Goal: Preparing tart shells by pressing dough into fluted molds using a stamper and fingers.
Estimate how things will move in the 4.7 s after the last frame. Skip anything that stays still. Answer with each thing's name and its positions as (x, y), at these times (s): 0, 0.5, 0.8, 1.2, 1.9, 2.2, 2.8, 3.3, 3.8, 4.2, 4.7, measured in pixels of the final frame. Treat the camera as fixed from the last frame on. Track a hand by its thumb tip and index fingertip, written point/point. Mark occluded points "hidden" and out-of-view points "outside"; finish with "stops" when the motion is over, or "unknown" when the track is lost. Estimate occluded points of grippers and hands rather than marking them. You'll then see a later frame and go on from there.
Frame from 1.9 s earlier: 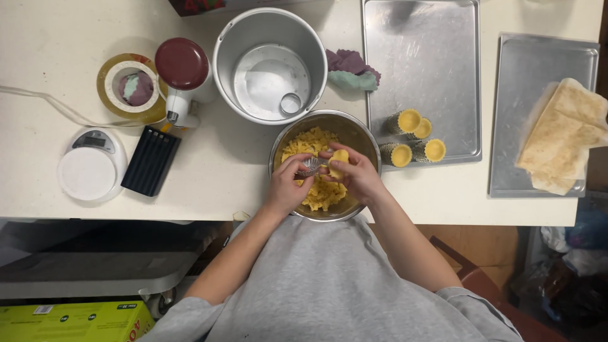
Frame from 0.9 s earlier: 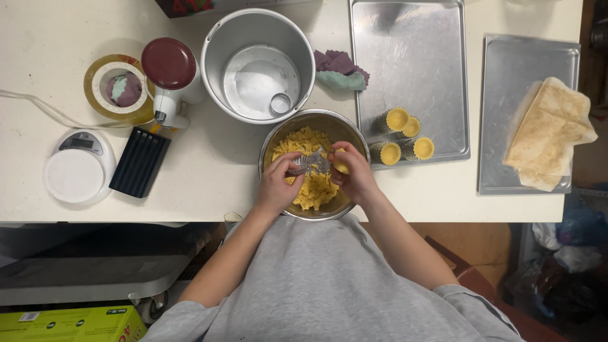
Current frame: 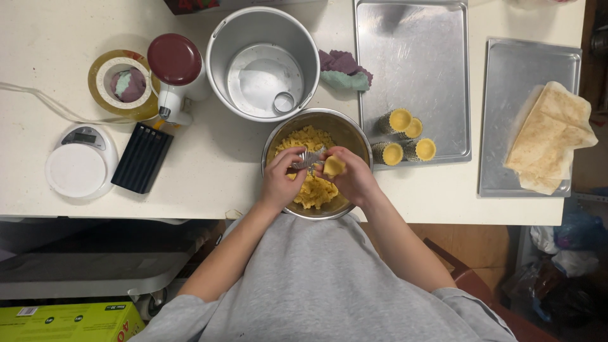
fluted metal tart mold: (300, 161) (299, 161) (298, 162) (298, 161) (297, 159) (298, 159) (297, 159) (310, 168) stops
lump of yellow dough: (334, 166) (344, 164) (343, 164) (344, 171) (358, 172) (352, 167) (353, 163) (328, 161) (323, 163) (316, 169) (315, 167)
left hand: (305, 168)/(302, 161) (303, 165)/(301, 161) (303, 166)/(301, 161) (302, 166)/(300, 160) (302, 165)/(299, 160) (303, 165)/(298, 156) (302, 165)/(297, 154) (311, 179)/(314, 172) (293, 160)/(309, 150) (306, 161)/(312, 150) (315, 168)/(316, 154)
right hand: (337, 146)/(330, 152) (351, 144)/(339, 154) (343, 155)/(338, 150) (341, 155)/(336, 145) (354, 159)/(353, 168) (338, 162)/(337, 143) (349, 146)/(348, 166) (322, 167)/(321, 149) (325, 170)/(324, 153) (317, 182)/(312, 161) (328, 175)/(335, 142)

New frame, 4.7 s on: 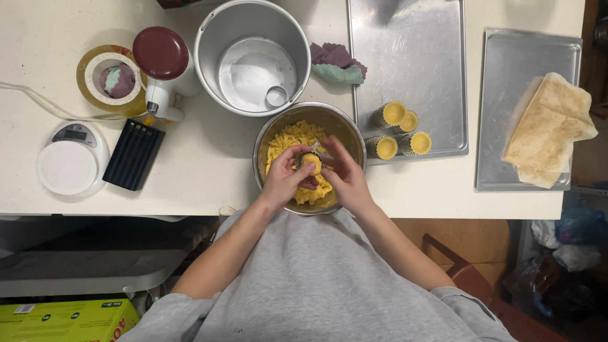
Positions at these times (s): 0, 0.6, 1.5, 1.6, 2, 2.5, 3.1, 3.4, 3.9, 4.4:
left hand: (311, 164)/(312, 150) (312, 167)/(315, 148) (306, 164)/(300, 164) (306, 169)/(301, 165) (302, 165)/(295, 166) (304, 166)/(298, 161) (297, 161)/(293, 154) (299, 160)/(291, 166) (299, 165)/(295, 161) (298, 168)/(295, 165)
right hand: (324, 171)/(331, 137) (319, 162)/(309, 151) (310, 167)/(305, 163) (311, 170)/(306, 165) (310, 164)/(305, 160) (307, 165)/(304, 161) (304, 163)/(301, 156) (308, 160)/(306, 151) (308, 164)/(304, 163) (306, 168)/(303, 163)

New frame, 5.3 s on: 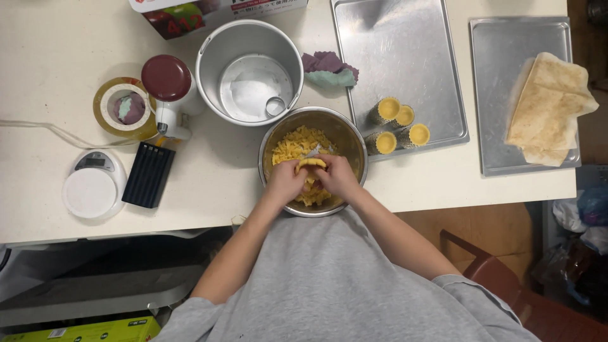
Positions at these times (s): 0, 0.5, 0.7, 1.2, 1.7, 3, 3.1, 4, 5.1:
left hand: (304, 169)/(308, 169) (307, 167)/(304, 161) (309, 171)/(305, 168) (305, 170)/(303, 158) (307, 176)/(304, 173) (304, 163)/(302, 155) (303, 165)/(301, 160) (308, 165)/(308, 161) (307, 158)/(305, 144)

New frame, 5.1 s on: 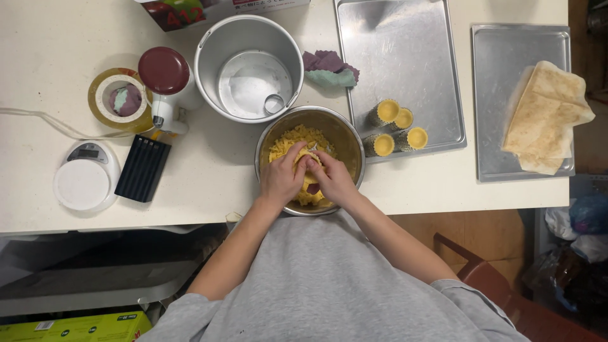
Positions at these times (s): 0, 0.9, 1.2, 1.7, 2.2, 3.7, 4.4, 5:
fluted metal tart mold: (308, 163) (323, 154) (316, 164) (305, 162) (312, 169) (314, 172) (318, 170) (317, 167)
lump of yellow dough: (308, 162) (325, 153) (316, 163) (305, 162) (312, 169) (314, 172) (318, 170) (317, 167)
left hand: (307, 157)/(304, 143) (320, 172)/(315, 147) (317, 161)/(316, 150) (300, 155)/(303, 151) (306, 161)/(311, 154) (305, 156)/(305, 161) (311, 160)/(309, 156) (312, 162)/(314, 154)
right hand: (308, 161)/(305, 157) (331, 147)/(325, 144) (321, 159)/(323, 143) (326, 147)/(316, 151) (316, 159)/(308, 159) (315, 170)/(310, 163) (313, 170)/(313, 161) (316, 166)/(312, 158)

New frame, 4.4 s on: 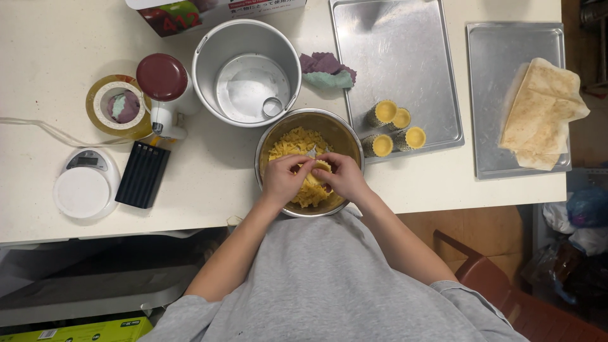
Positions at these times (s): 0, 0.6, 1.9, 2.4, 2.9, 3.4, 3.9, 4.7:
right hand: (315, 172)/(314, 163) (317, 168)/(313, 160) (315, 161)/(313, 160) (320, 163)/(316, 156) (315, 160)/(311, 164) (321, 160)/(320, 154) (317, 160)/(314, 158) (321, 163)/(319, 155)

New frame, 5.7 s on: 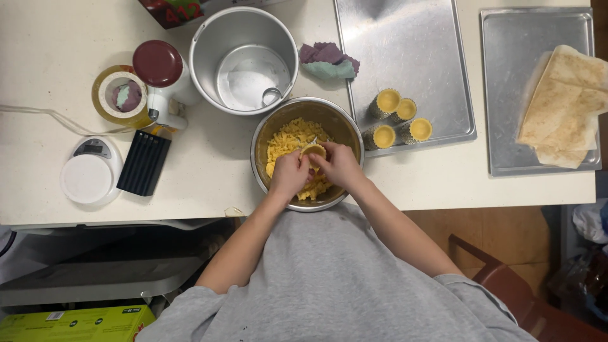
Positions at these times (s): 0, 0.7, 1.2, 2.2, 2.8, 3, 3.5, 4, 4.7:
left hand: (307, 156)/(311, 159) (309, 157)/(310, 143) (311, 149)/(310, 142) (311, 151)/(305, 164) (316, 151)/(305, 158) (302, 143)/(300, 154) (314, 149)/(303, 159) (301, 148)/(300, 150) (301, 150)/(300, 140)
right hand: (313, 156)/(317, 146) (317, 155)/(315, 153) (314, 153)/(312, 154) (323, 143)/(313, 147) (316, 160)/(312, 153) (317, 158)/(310, 154) (315, 161)/(311, 155) (319, 159)/(315, 148) (319, 164)/(319, 153)

